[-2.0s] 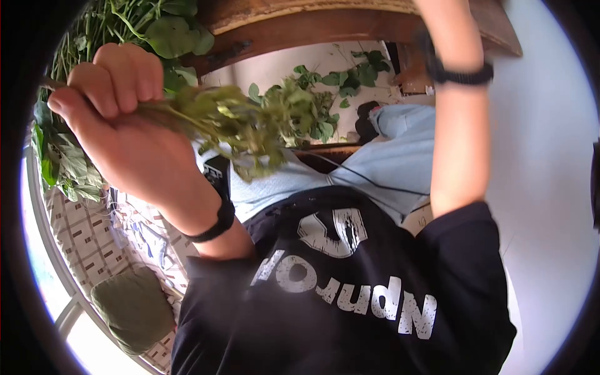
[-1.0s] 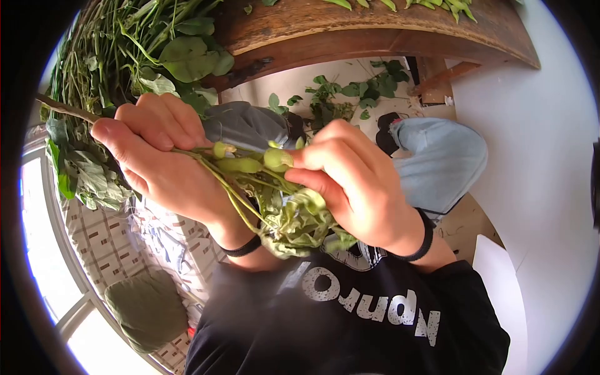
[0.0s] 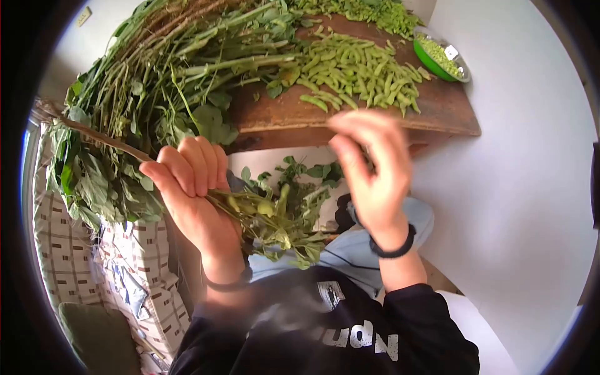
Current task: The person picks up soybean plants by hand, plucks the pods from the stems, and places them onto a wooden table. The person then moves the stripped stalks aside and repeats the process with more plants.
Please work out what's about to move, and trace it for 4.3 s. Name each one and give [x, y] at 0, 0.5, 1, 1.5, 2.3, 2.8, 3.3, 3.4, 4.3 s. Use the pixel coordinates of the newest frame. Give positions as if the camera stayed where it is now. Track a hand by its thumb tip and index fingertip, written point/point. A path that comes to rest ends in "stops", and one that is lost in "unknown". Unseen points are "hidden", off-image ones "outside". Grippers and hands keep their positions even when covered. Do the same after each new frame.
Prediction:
soybean plant with thin root and wilted leaves: [225, 199] [237, 206] [212, 198] [246, 199] [210, 207] [219, 216] [187, 217] [189, 222] [230, 221]
green soybean pod: hidden [268, 217] [485, 165] hidden hidden hidden hidden hidden hidden
green soybean pod: hidden hidden hidden [255, 204] [476, 96] hidden hidden hidden hidden
left hand: [143, 158]/[190, 184] [150, 162]/[199, 196] [117, 166]/[164, 188] [158, 166]/[215, 188] [107, 179]/[156, 193] [115, 190]/[174, 207] [92, 189]/[130, 206] [91, 194]/[130, 213] [146, 156]/[180, 193]
right hand: [336, 140]/[342, 123] [269, 233]/[273, 215] [425, 153]/[440, 143] [267, 223]/[270, 198] [434, 116]/[453, 103] [245, 242]/[257, 228] [480, 122]/[488, 126] [387, 80]/[398, 81] [289, 230]/[283, 217]

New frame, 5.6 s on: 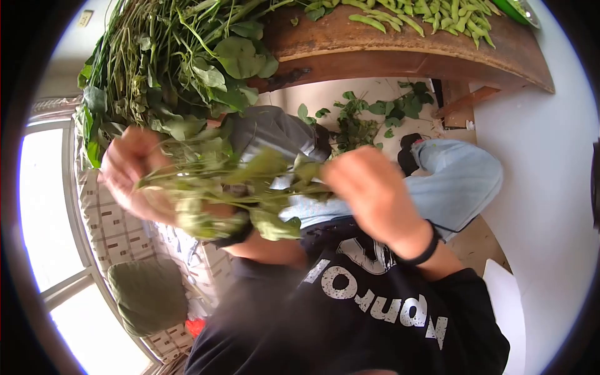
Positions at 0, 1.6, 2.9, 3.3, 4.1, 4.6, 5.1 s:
soybean plant with thin root and wilted leaves: [192, 178] [172, 201] [167, 160] [180, 171] [174, 182] [159, 165] [67, 114]
left hand: [92, 175]/[118, 195] [77, 190]/[103, 210] [62, 176]/[62, 91] unknown
right hand: [337, 190]/[333, 177] [484, 57]/[494, 52] [420, 116]/[380, 104] [443, 142]/[427, 108] [562, 301]/[564, 299] [466, 88]/[300, 53] [531, 80]/[372, 9]

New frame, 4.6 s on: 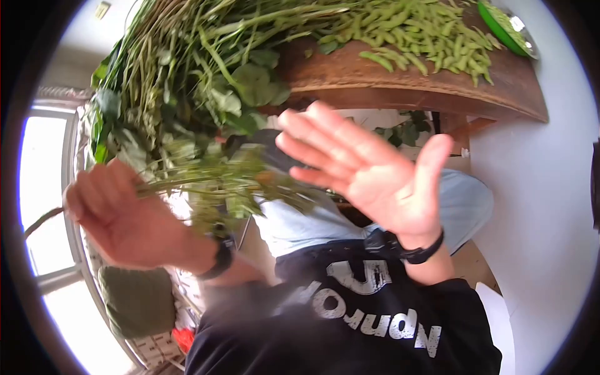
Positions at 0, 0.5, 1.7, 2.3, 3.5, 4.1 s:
soybean plant with thin root and wilted leaves: [178, 183] [80, 112] hidden hidden hidden hidden
soybean plant with green stems and broad leaves: hidden hidden outside hidden hidden [447, 41]
left hand: [72, 212]/[86, 221] [111, 30]/[115, 16] [171, 33]/[160, 16] [172, 35]/[160, 12] unknown
right hand: [456, 140]/[321, 100] [514, 132]/[390, 87] outside unknown

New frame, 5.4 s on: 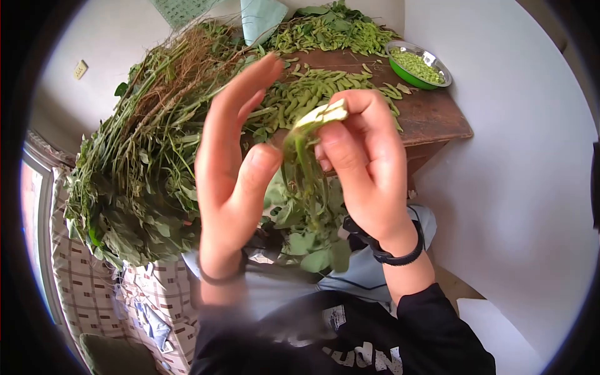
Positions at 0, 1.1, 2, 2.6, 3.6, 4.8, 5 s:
soybean plant with green stems and broad leaves: [307, 183] [238, 198] [277, 194] [308, 204] [239, 209] [207, 267] [210, 265]
left hand: [285, 146]/[269, 77] [106, 189]/[156, 138] [188, 131]/[219, 122] [255, 99]/[262, 97] [79, 196]/[94, 180] unknown
right hand: [321, 127]/[329, 113] [267, 194]/[265, 171] [285, 180]/[284, 158] [305, 155]/[310, 155] [334, 153]/[330, 130] [328, 242]/[332, 222] [340, 241]/[340, 227]

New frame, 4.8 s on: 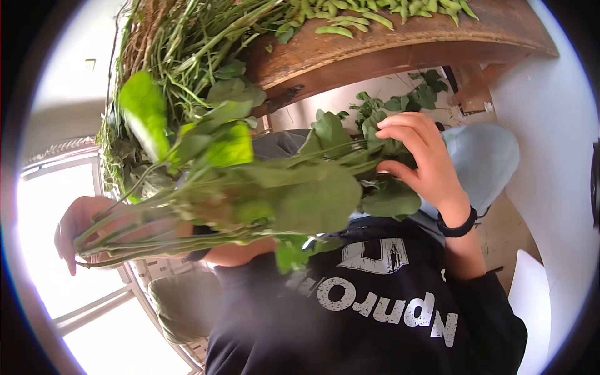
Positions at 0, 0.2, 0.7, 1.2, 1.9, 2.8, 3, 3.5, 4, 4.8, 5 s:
soybean plant with green stems and broad leaves: [244, 197] [255, 190] [80, 239] [94, 122] [120, 111] [120, 111] [120, 111] [120, 111] [120, 111] hidden hidden
pod-laden soybean plant with bushy brown root: hidden hidden hidden hidden [119, 37] [143, 27] [128, 27] [92, 21] hidden hidden hidden
right hand: [383, 164]/[387, 136] [400, 162]/[400, 143] [453, 109]/[448, 98] [450, 110]/[438, 96] [111, 13]/[118, 9] outside outside unknown

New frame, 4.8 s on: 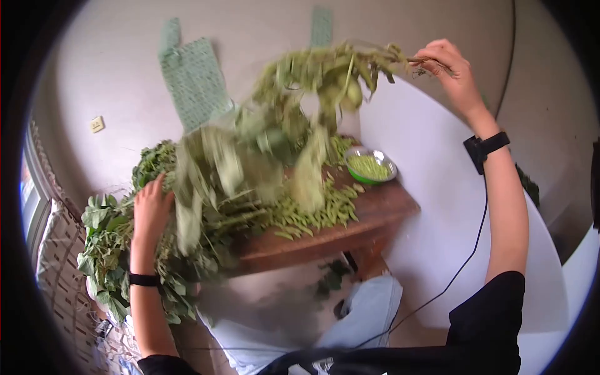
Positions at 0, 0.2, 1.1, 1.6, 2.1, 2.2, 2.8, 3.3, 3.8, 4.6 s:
pod-laden soybean plant with bushy brown root: [314, 84] [366, 225] [288, 270] [281, 268] [285, 263] [287, 254] [278, 260] [274, 265] [282, 261] [275, 264]
green soybean pod: hidden hidden hidden [289, 272] [309, 302] [347, 280] [379, 273] hidden hidden hidden
green soybean pod: hidden hidden hidden hidden hidden hidden hidden hidden [290, 266] [326, 262]
left hand: [169, 193]/[161, 174] [174, 187]/[169, 166] [281, 255]/[294, 249] [274, 249]/[280, 253] [267, 237]/[275, 243] [274, 231]/[280, 236] [254, 242]/[265, 246] stops
right hand: [422, 63]/[416, 54] [414, 161]/[408, 152] [301, 274]/[305, 261] [294, 280]/[299, 276] [313, 304]/[317, 299] [339, 285]/[341, 276] [360, 286]/[363, 259] [287, 258]/[285, 244] [297, 276]/[301, 271] [313, 273]/[329, 257]

